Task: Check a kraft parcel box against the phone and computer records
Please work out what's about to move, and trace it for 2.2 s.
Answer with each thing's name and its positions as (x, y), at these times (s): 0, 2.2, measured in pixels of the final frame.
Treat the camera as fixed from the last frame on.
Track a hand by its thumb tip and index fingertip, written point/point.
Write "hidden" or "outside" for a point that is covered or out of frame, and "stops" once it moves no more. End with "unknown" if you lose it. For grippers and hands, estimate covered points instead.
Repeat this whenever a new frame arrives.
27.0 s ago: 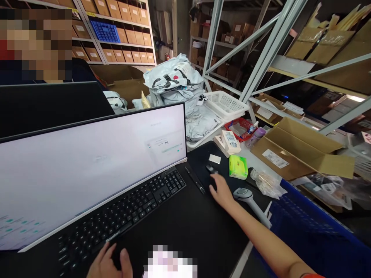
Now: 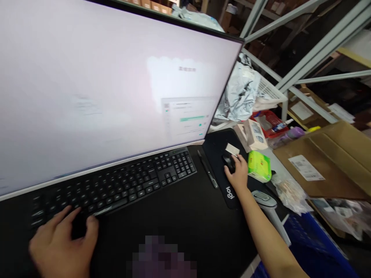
left hand: (95, 216)/(85, 206) (86, 221)/(69, 214)
right hand: (227, 167)/(232, 157) (138, 191)/(141, 174)

